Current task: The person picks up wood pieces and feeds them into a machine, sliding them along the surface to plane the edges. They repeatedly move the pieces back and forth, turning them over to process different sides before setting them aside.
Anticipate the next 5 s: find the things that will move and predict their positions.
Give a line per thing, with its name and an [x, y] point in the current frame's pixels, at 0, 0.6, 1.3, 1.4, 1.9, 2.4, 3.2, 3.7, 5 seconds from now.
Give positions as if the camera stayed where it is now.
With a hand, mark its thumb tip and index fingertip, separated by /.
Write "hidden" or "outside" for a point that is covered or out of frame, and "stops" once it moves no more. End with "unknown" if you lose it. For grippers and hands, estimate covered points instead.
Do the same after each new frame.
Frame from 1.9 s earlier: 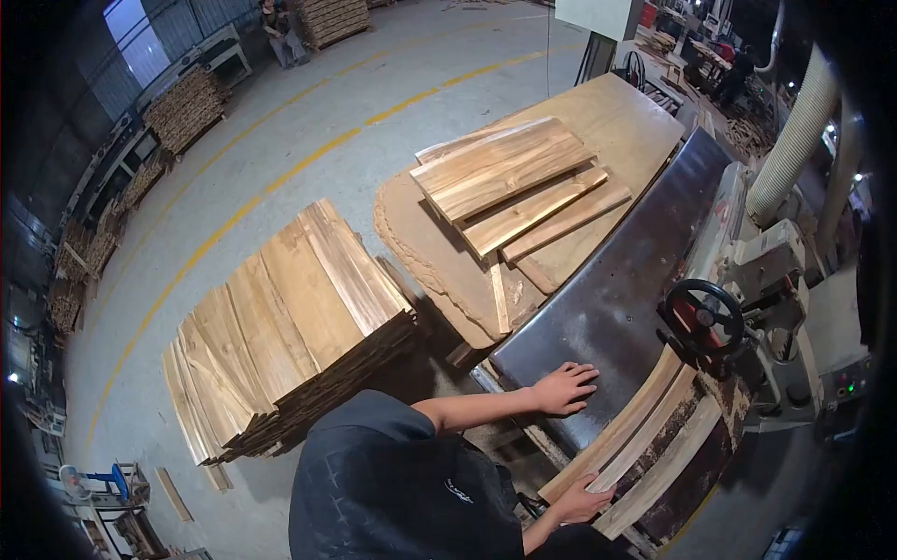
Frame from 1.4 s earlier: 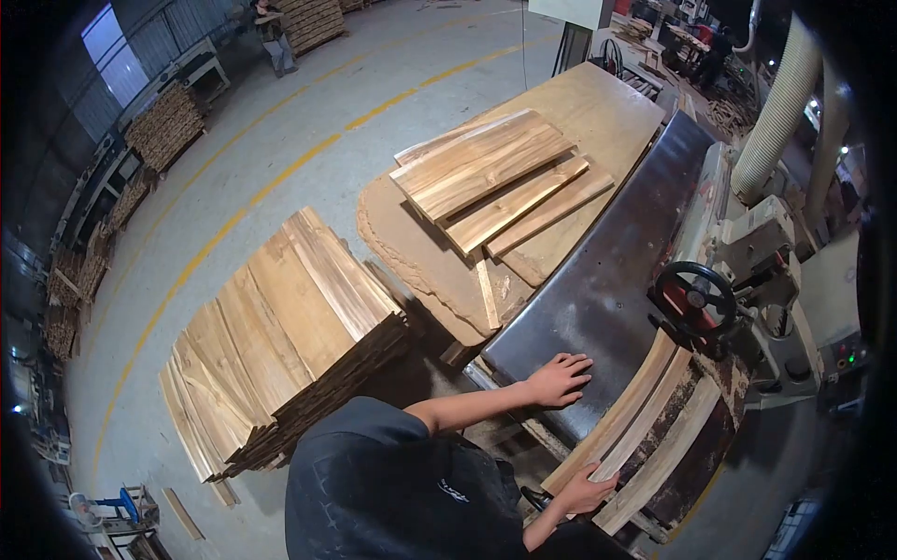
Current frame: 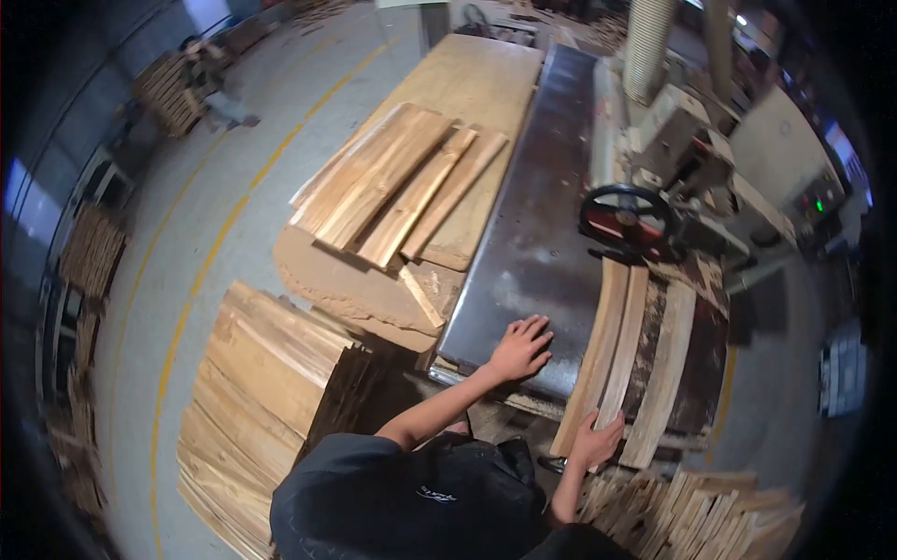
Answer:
wavy-edged wooden plank: [598, 357] [600, 351] [601, 339] [602, 337] [602, 341] [598, 362] stops
left hand: [548, 355]/[550, 333] [587, 394]/[575, 363] [610, 316]/[593, 295] [610, 316]/[592, 295] [609, 326]/[591, 301] [573, 387]/[575, 370] [542, 313]/[536, 291] stops
right hand: [600, 412]/[624, 412] [595, 422]/[618, 413] [575, 387]/[593, 368] [572, 389]/[592, 368] [554, 397]/[591, 374] [577, 410]/[602, 395] [570, 405]/[601, 388] [574, 404]/[599, 392] [575, 405]/[595, 394]

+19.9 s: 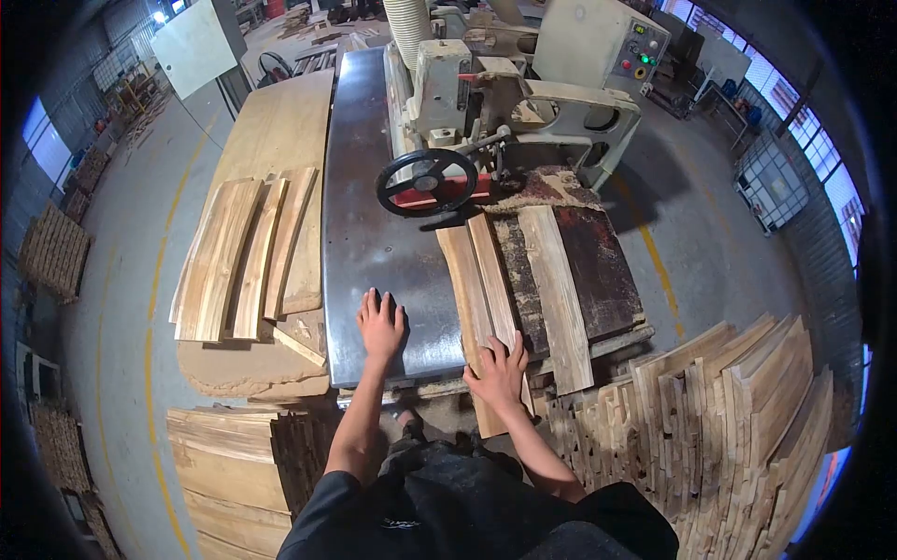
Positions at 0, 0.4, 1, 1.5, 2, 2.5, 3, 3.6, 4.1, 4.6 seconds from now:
wavy-edged wooden plank: [472, 322] [477, 320] [419, 343] [442, 330] [468, 305] stops
left hand: [400, 308]/[387, 293] [471, 377]/[472, 379] [420, 403]/[449, 399] [453, 409]/[438, 389] [469, 369]/[465, 356] [438, 337]/[436, 338] stops
right hand: [469, 369]/[483, 348] [477, 365]/[487, 346] [487, 358]/[490, 348] [487, 359]/[490, 348] [473, 365]/[478, 357] [468, 373]/[482, 353] stops

